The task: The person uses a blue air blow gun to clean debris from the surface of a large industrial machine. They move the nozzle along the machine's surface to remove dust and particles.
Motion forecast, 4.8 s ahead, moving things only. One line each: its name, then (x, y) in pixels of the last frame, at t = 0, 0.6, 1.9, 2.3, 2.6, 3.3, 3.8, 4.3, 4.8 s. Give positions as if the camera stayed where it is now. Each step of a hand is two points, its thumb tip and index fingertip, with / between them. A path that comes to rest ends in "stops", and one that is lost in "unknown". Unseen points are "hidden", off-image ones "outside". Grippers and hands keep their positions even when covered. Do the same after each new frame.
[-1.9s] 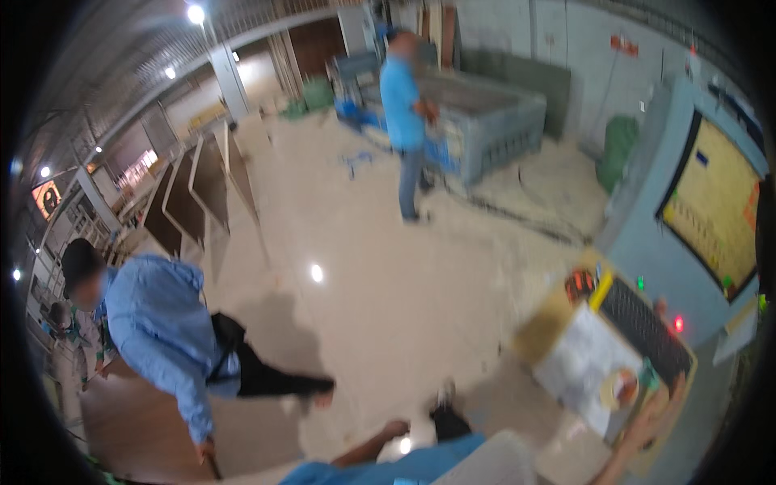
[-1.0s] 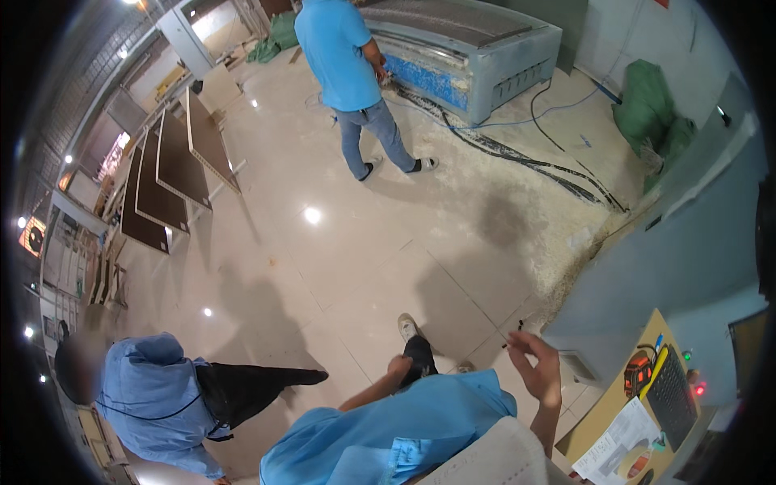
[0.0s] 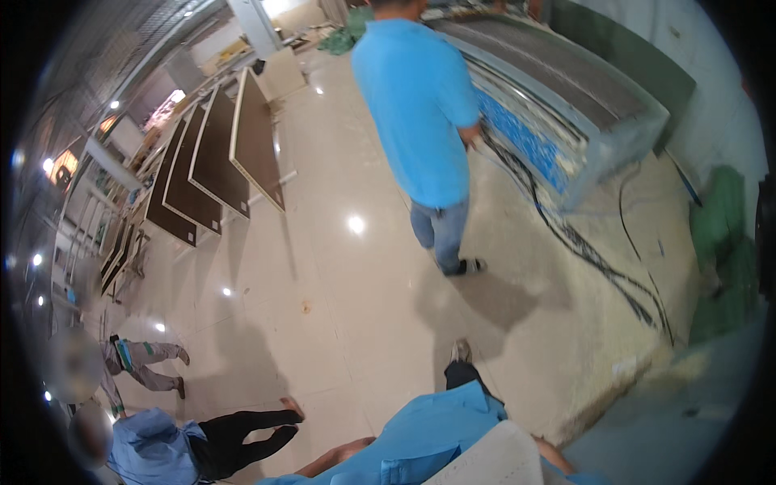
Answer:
left hand: (377, 451)/(381, 449) (404, 414)/(407, 415) (346, 345)/(349, 351) (398, 316)/(399, 316) (416, 322)/(410, 325) (434, 320)/(425, 323) (463, 316)/(454, 319) (454, 313)/(445, 320) (465, 285)/(451, 292)
right hand: (506, 436)/(501, 430) (491, 333)/(487, 331) (464, 385)/(466, 379) (479, 376)/(486, 371) (475, 382)/(475, 380) (470, 293)/(475, 296) (470, 332)/(474, 332) (480, 325)/(479, 333) (494, 289)/(495, 296)

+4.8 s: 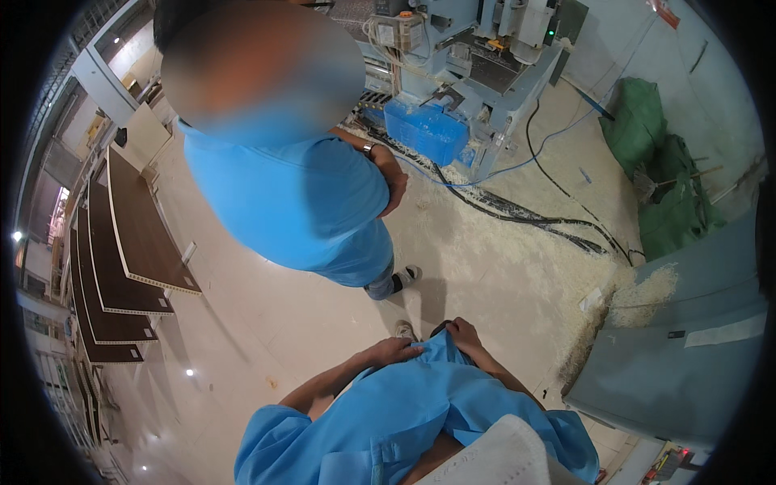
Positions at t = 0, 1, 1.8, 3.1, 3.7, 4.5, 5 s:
left hand: (422, 350)/(408, 352) (368, 317)/(365, 325) (377, 341)/(380, 350) (348, 370)/(351, 375) (322, 359)/(331, 367) (330, 347)/(339, 354) (324, 375)/(332, 386)
right hand: (448, 325)/(451, 328) (523, 125)/(526, 114) (492, 319)/(490, 322) (473, 411)/(470, 415) (436, 391)/(438, 396) (417, 366)/(416, 371) (439, 396)/(441, 397)

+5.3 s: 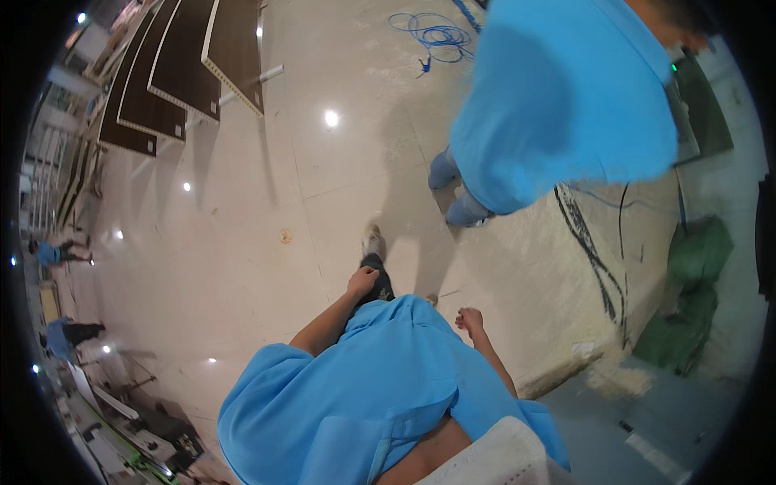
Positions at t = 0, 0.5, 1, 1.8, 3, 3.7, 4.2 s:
blue air blow gun: (424, 67) (424, 67) (424, 67) (418, 79) (572, 92) (637, 124) (651, 133)
left hand: (375, 271)/(372, 273) (302, 178)/(304, 183) (361, 76)/(360, 80) (416, 57)/(420, 58) (381, 29)/(377, 32) (512, 44)/(508, 47) (560, 52)/(559, 54)
right hand: (459, 311)/(457, 314) (393, 160)/(394, 166) (412, 63)/(413, 66) (424, 71)/(422, 70) (575, 84)/(563, 83) (640, 118)/(632, 115) (655, 132)/(648, 124)

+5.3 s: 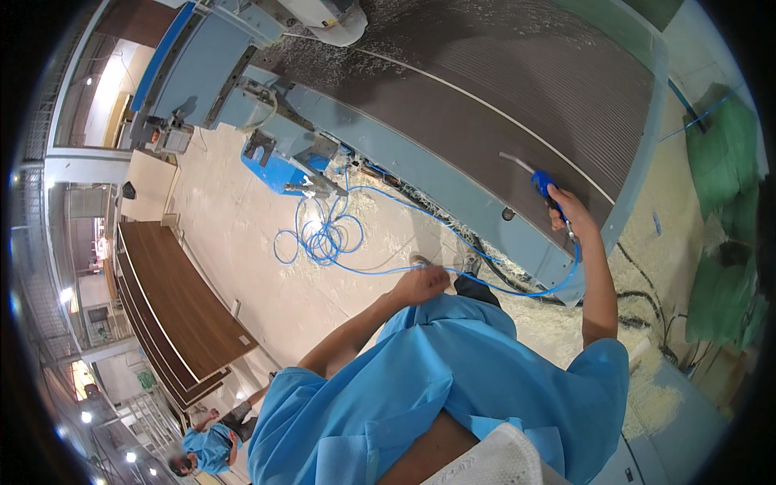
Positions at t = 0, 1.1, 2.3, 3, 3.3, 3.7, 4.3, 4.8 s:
blue air blow gun: (543, 186) (598, 191) (524, 275) (485, 249) (540, 236) (538, 132) (641, 178) (578, 94)
left hand: (447, 286)/(444, 281) (470, 279)/(471, 265) (550, 179)/(555, 157) (448, 146)/(439, 121) (449, 150)/(437, 126) (448, 155)/(438, 131) (442, 166)/(433, 141) (452, 172)/(442, 147)
right hand: (554, 180)/(554, 197) (601, 194)/(587, 200) (529, 283)/(509, 282) (490, 258)/(479, 263) (542, 241)/(527, 243) (543, 133)/(536, 141) (644, 178)/(634, 173) (580, 93)/(575, 100)

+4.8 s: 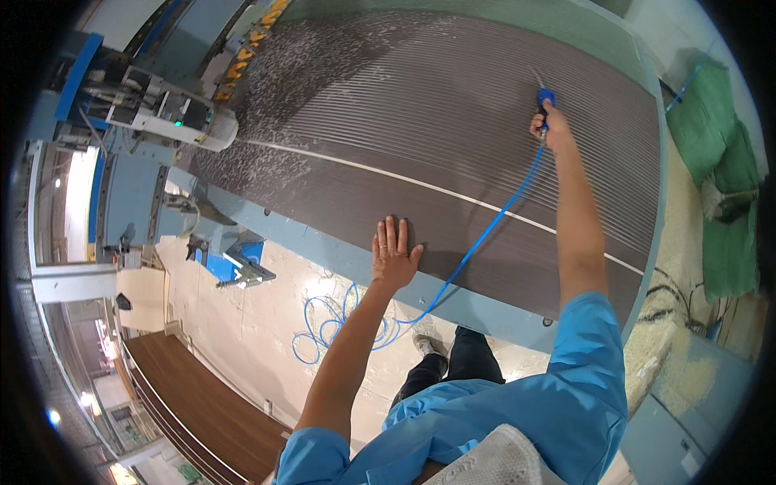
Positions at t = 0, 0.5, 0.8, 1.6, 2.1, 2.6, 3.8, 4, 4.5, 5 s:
blue air blow gun: (546, 102) (430, 137) (407, 197) (474, 317) (526, 340) (455, 124) (328, 102) (338, 135) (331, 198) (282, 192)
left hand: (420, 247)/(401, 221) (427, 244)/(408, 218) (409, 272)/(393, 246) (324, 348)/(312, 336) (318, 305)/(309, 288) (336, 204)/(327, 181) (347, 212)/(342, 191) (350, 215)/(344, 194) (316, 309)/(307, 293) (295, 343)/(289, 335)
right hand: (548, 101)/(543, 111) (432, 137)/(442, 150) (408, 193)/(421, 203) (476, 324)/(486, 332) (524, 351)/(530, 350) (451, 120)/(441, 130) (329, 99)/(336, 109) (339, 132)/(350, 143) (330, 198)/(338, 211) (282, 190)/(285, 201)

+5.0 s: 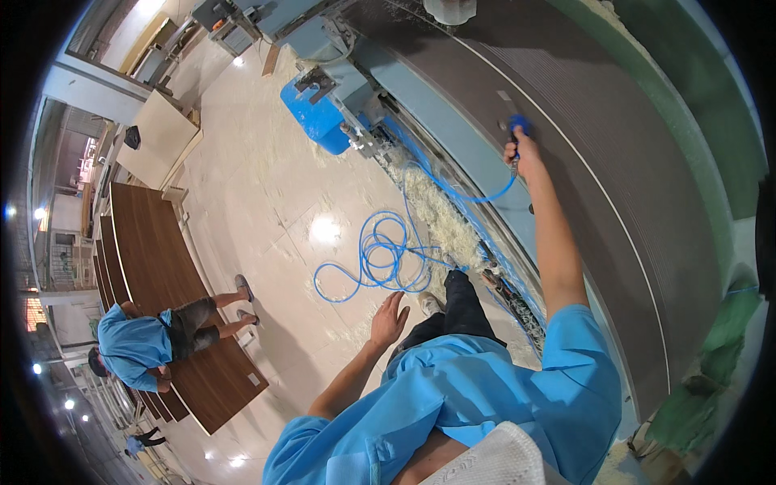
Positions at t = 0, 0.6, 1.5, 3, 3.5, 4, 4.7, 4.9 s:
blue air blow gun: (518, 129) (543, 92) (509, 10) (571, 94) (543, 151) (501, 125) (411, 76) (451, 106)
left hand: (409, 308)/(402, 292) (483, 152)/(485, 138) (514, 155)/(528, 141) (538, 185)/(549, 172) (480, 309)/(487, 300) (382, 294)/(381, 287) (327, 278)/(326, 275) (331, 274)/(332, 273)
right hand: (519, 126)/(515, 140) (549, 93)/(544, 102) (513, 16)/(519, 19) (570, 95)/(576, 106) (544, 150)/(549, 163) (494, 119)/(491, 130) (407, 79)/(415, 88) (450, 108)/(450, 123)

